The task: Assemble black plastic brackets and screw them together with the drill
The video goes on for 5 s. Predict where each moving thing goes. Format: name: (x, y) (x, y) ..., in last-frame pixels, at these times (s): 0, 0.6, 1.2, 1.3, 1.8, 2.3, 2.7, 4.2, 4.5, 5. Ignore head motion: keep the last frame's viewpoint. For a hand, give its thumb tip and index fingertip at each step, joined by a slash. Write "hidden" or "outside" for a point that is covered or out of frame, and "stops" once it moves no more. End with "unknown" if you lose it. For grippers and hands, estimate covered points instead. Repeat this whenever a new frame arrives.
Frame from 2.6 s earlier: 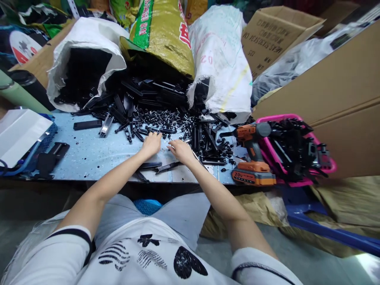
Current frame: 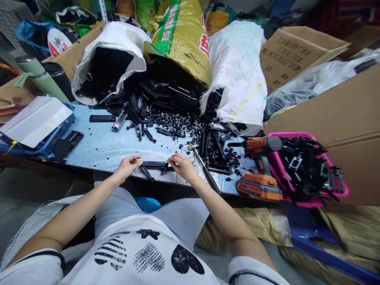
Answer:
black folding bracket: (153, 165) (161, 168) (154, 167) (153, 164) (153, 172) (166, 152) (164, 167) (171, 212) (151, 154) (147, 139)
left hand: (143, 161)/(140, 158) (160, 173)/(161, 160) (153, 156)/(147, 173) (152, 148)/(150, 164) (141, 150)/(143, 160) (146, 138)/(154, 137) (145, 144)/(153, 155) (149, 210)/(172, 189) (159, 159)/(156, 147) (112, 115)/(114, 111)
right hand: (170, 161)/(168, 162) (169, 173)/(170, 163) (173, 157)/(172, 174) (173, 151)/(170, 167) (174, 159)/(174, 176) (178, 162)/(182, 170) (175, 190)/(182, 179) (176, 185)/(161, 165) (160, 122)/(161, 119) (161, 113)/(163, 106)

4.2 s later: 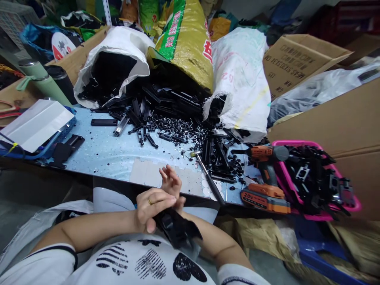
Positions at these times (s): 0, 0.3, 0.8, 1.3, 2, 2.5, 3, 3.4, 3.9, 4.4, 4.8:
black folding bracket: (175, 227) (153, 160) (149, 145) stops
black folding bracket: hidden hidden (161, 111) (169, 162) (168, 166) (165, 171) (160, 170) (155, 169) (154, 172) (159, 170) (160, 170)
black plastic link piece: (121, 125) (121, 125) (121, 125) (123, 118) (159, 163) (154, 162) hidden hidden hidden hidden hidden
left hand: (153, 229)/(176, 203) (161, 166)/(158, 153) (114, 120)/(116, 115) (124, 121)/(123, 115) (160, 167)/(164, 158) (152, 165)/(154, 157) (156, 169)/(160, 165) (162, 171)/(165, 165) (170, 186)/(167, 167) (180, 168)/(177, 161) (176, 150)/(176, 147)
right hand: (181, 199)/(165, 175) (163, 128)/(164, 124) (164, 118)/(166, 111) (167, 159)/(168, 152) (165, 171)/(165, 155) (166, 163)/(164, 151) (217, 130)/(217, 127) (176, 183)/(177, 176) (173, 182)/(177, 178) (180, 171)/(183, 168) (186, 163)/(185, 159)

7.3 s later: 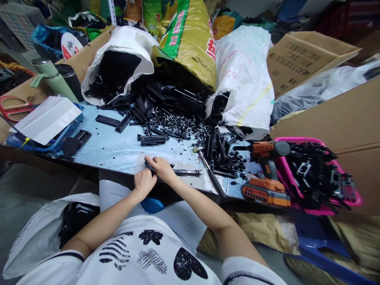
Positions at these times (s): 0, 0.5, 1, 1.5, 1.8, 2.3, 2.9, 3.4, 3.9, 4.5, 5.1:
small hammer: (210, 170) (210, 170) (204, 161) (163, 163) (159, 174) (204, 159) stops
black folding bracket: (156, 167) (155, 167) (162, 167) (158, 167) (163, 169) (168, 168) (183, 211) (152, 144) (150, 141) stops
black folding bracket: hidden hidden hidden hidden hidden hidden hidden hidden (176, 113) (169, 163) (172, 167)
black plastic bracket arm: (187, 173) (187, 173) (187, 173) (187, 173) (187, 173) (177, 173) hidden hidden hidden hidden hidden
left hand: (153, 174)/(148, 175) (152, 171)/(146, 173) (169, 179)/(166, 164) (168, 182)/(165, 164) (168, 182)/(165, 164) (164, 172)/(165, 161) (169, 203)/(180, 194) (157, 150)/(160, 142) (132, 122)/(135, 119) (129, 139)/(129, 136) (161, 164)/(165, 155)
right hand: (155, 166)/(146, 157) (152, 166)/(146, 157) (210, 173)/(212, 169) (174, 179)/(172, 168) (171, 185)/(169, 175) (177, 177)/(186, 172) (191, 191)/(175, 177) (182, 113)/(183, 108) (175, 117)/(179, 111) (169, 167)/(170, 157) (173, 158)/(171, 153)

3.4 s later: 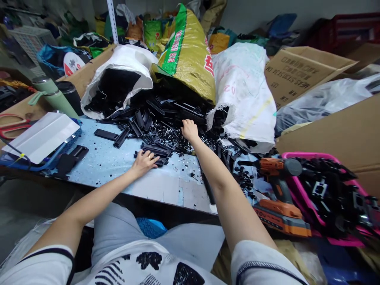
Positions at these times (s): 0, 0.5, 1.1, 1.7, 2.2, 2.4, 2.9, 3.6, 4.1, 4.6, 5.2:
black folding bracket: hidden (176, 128) (169, 184) (172, 188) (170, 184) (170, 184) (163, 176) (163, 187) (161, 188) (161, 192) (161, 187)
black plastic bracket arm: hidden hidden hidden hidden hidden hidden hidden (211, 164) (182, 193) (175, 200) (182, 196)
left hand: (157, 167)/(159, 159) (131, 137)/(134, 134) (127, 156)/(126, 152) (160, 185)/(165, 174) (163, 189)/(167, 176) (164, 187)/(169, 176) (159, 181)/(158, 169) (161, 188)/(164, 179) (172, 182)/(174, 180) (173, 206)/(172, 187) (181, 196)/(183, 180)
right hand: (182, 128)/(183, 122) (175, 132)/(179, 126) (169, 188)/(170, 176) (173, 179)/(171, 171) (169, 189)/(171, 172) (167, 191)/(170, 173) (168, 178)/(169, 165) (210, 171)/(210, 164) (184, 203)/(184, 193) (179, 204)/(182, 198) (183, 193)/(184, 186)

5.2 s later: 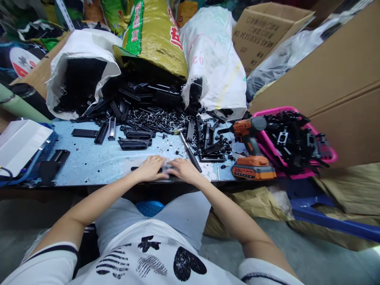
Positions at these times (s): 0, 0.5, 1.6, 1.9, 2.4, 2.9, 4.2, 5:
black folding bracket: (148, 169) (149, 169) (155, 174) (156, 175) (154, 180) (159, 221) hidden hidden
black folding bracket: hidden hidden hidden hidden hidden hidden (151, 161) (162, 168)
left hand: (167, 171)/(167, 158) (155, 143)/(155, 142) (155, 182)/(155, 168) (159, 178)/(156, 169) (149, 174)/(142, 174) (134, 229)/(160, 194) (96, 122)/(92, 124) (135, 170)/(135, 164)
right hand: (168, 169)/(169, 162) (164, 163)/(164, 161) (163, 179)/(159, 168) (163, 178)/(160, 167) (165, 184)/(176, 174) (161, 184)/(145, 175) (159, 167)/(157, 158) (161, 159)/(165, 150)

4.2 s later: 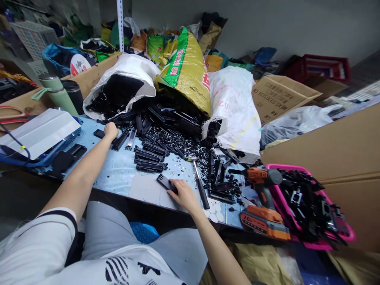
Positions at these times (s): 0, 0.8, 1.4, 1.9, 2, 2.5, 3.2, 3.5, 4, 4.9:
black folding bracket: (166, 184) (175, 195) (170, 186) (168, 183) (166, 184) (168, 193) (158, 194) (158, 192) (157, 194) (160, 190)
black plastic bracket arm: hidden hidden hidden hidden hidden hidden (196, 193) (172, 203) (170, 203) (175, 200)
left hand: (120, 128)/(116, 128) (145, 187)/(146, 180) (162, 191)/(165, 181) (160, 185)/(163, 175) (157, 185)/(155, 174) (162, 191)/(173, 187) (177, 190)/(181, 184) (163, 194)/(167, 190) (168, 209)/(168, 190) (179, 161)/(185, 158)
right hand: (169, 191)/(169, 181) (174, 183)/(178, 175) (167, 191)/(164, 177) (163, 188)/(164, 173) (165, 181)/(165, 168) (208, 145)/(212, 140) (195, 204)/(189, 184) (177, 209)/(180, 203) (172, 208)/(177, 203) (179, 204)/(183, 199)

